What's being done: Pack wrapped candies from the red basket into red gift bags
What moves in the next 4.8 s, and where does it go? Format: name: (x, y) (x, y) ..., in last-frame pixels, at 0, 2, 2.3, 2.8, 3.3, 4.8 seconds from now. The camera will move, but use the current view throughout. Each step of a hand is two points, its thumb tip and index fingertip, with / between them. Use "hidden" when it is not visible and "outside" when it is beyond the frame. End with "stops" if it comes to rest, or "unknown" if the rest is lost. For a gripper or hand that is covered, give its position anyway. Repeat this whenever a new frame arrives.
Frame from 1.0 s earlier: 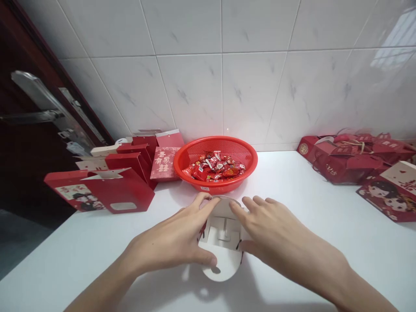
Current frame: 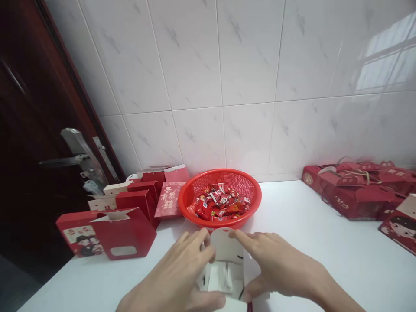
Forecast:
red gift box with white interior: (225, 276) (236, 279) stops
left hand: (217, 304)/(211, 279) (224, 217)/(229, 211) (226, 197)/(229, 188) (234, 194)/(234, 182) (234, 199)/(236, 182) (225, 184)/(228, 188)
right hand: (246, 302)/(231, 244) (245, 227)/(239, 221) (245, 212)/(240, 208) (240, 192)/(240, 183) (234, 193)/(235, 186) (235, 195)/(234, 188)

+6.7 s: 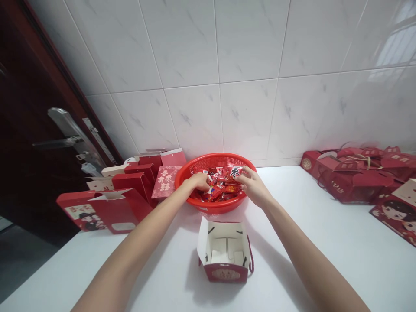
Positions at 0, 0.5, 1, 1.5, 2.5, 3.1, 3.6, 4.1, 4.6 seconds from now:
left hand: (204, 192)/(206, 190) (209, 176)/(212, 178) (208, 176)/(214, 175) (202, 195)/(212, 189) (218, 163)/(215, 168) (225, 172)/(224, 160) (227, 175)/(226, 161) (226, 168)/(227, 172) (227, 169)/(227, 170)

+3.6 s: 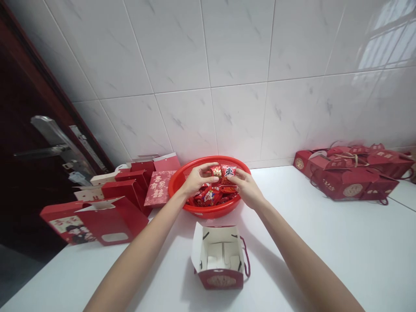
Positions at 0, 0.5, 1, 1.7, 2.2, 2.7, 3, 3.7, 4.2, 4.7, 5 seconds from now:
bunch of red wrapped candies: (226, 172) (225, 176) (223, 178) (224, 180) (236, 174) (237, 173) (238, 172) stops
left hand: (220, 179)/(220, 165) (219, 172)/(221, 176) (220, 173)/(221, 173) (221, 174)/(223, 174) (211, 178)/(211, 179) unknown
right hand: (225, 175)/(225, 172) (223, 178)/(224, 176) (222, 180)/(220, 177) (218, 182)/(220, 180) (230, 169)/(232, 168) (233, 168)/(235, 166) (234, 169)/(237, 168) (233, 171)/(236, 169) (235, 171)/(237, 170) stops

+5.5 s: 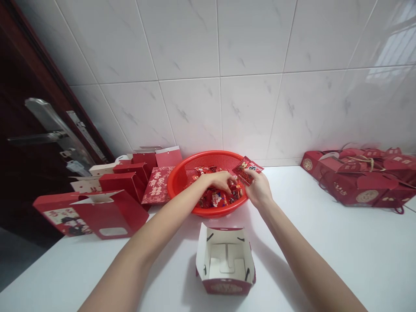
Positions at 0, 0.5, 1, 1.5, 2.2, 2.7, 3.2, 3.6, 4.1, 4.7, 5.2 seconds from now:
left hand: (228, 195)/(237, 188) (227, 196)/(231, 188) (218, 179)/(223, 179) (222, 173)/(225, 171) (220, 170)/(224, 167) (228, 159)/(227, 154) (238, 166)/(235, 163) (239, 164)/(232, 164) (242, 165)/(235, 163) (232, 170)/(231, 175) (216, 208)/(219, 201)
right hand: (242, 170)/(249, 171) (243, 170)/(247, 170) (242, 169)/(248, 170) (242, 169)/(246, 169) (242, 167)/(245, 166) (240, 167)/(243, 164) (239, 169)/(240, 164) (238, 169)/(240, 164) (238, 170)/(241, 163) (241, 169)/(245, 165) (240, 169)/(245, 165)

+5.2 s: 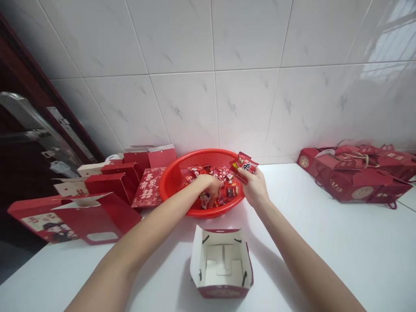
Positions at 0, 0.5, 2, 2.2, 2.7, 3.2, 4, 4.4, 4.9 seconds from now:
left hand: (212, 208)/(215, 201) (212, 179)/(211, 172) (220, 205)/(225, 208) (214, 207)/(217, 209) (218, 197)/(223, 191) (208, 205)/(212, 204) (206, 210)/(216, 197) (204, 200)/(206, 199) (209, 180)/(214, 176)

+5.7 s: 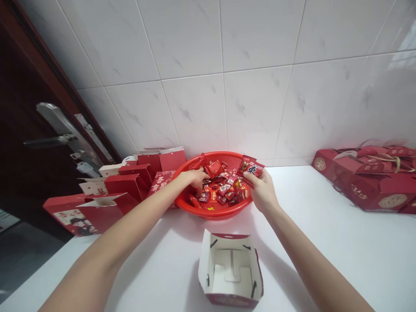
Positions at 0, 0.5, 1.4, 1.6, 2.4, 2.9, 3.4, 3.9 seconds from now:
left hand: (200, 200)/(211, 180) (207, 205)/(220, 190) (222, 176)/(232, 172) (223, 175)/(231, 174) (228, 169)/(227, 164) (230, 167)/(231, 164) (214, 211)/(216, 199) (224, 190)/(230, 185)
right hand: (243, 171)/(247, 165) (243, 171)/(247, 166) (243, 171)/(247, 165) (243, 171)/(247, 165) (241, 169)/(242, 164) (236, 172)/(238, 166) (241, 170)/(244, 167) (241, 171)/(245, 167)

